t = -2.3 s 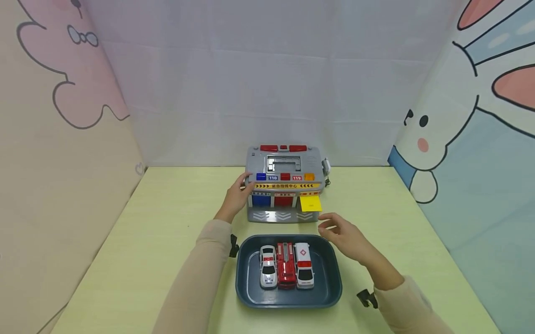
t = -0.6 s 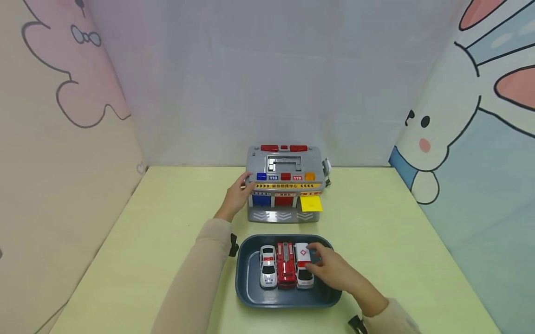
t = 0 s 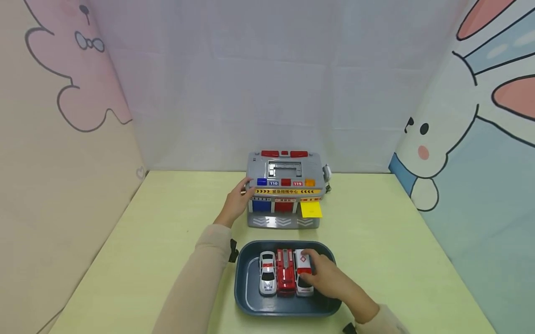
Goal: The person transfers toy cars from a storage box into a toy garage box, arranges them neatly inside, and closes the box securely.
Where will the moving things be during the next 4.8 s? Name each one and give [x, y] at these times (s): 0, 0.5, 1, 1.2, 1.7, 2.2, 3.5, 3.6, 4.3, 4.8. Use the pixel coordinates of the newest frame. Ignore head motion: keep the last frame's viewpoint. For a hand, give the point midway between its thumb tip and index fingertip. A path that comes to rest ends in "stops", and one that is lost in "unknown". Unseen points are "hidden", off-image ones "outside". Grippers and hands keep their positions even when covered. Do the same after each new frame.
white toy ambulance: [303, 272] [303, 272] [304, 272] [303, 272] [303, 271] [303, 272] [309, 270] [311, 268] [321, 258] [326, 252]
right hand: [300, 265] [301, 264] [302, 264] [302, 264] [302, 264] [301, 264] [308, 262] [309, 261] [320, 250] [326, 244]

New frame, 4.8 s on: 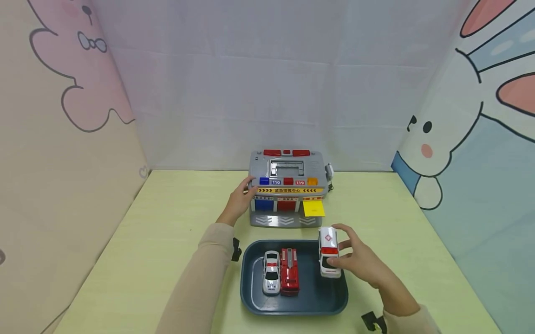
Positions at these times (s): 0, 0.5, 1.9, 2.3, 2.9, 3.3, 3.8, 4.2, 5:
white toy ambulance: [329, 251] [335, 243] [338, 227] [334, 225] [328, 222] [323, 223] [318, 224] [316, 224] [313, 223]
right hand: [329, 243] [336, 235] [340, 220] [336, 219] [330, 215] [323, 216] [319, 217] [318, 217] [314, 217]

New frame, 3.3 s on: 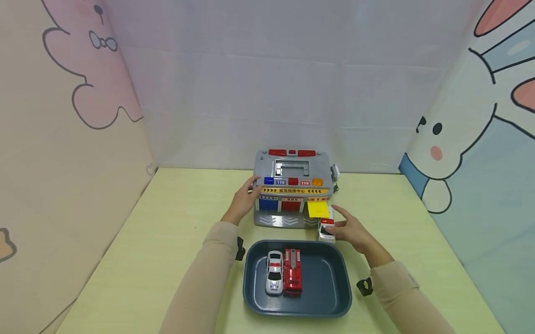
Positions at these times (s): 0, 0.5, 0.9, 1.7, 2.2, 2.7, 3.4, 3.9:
white toy ambulance: [327, 225] [322, 225] [321, 225] [317, 224] [316, 224] [315, 224] stops

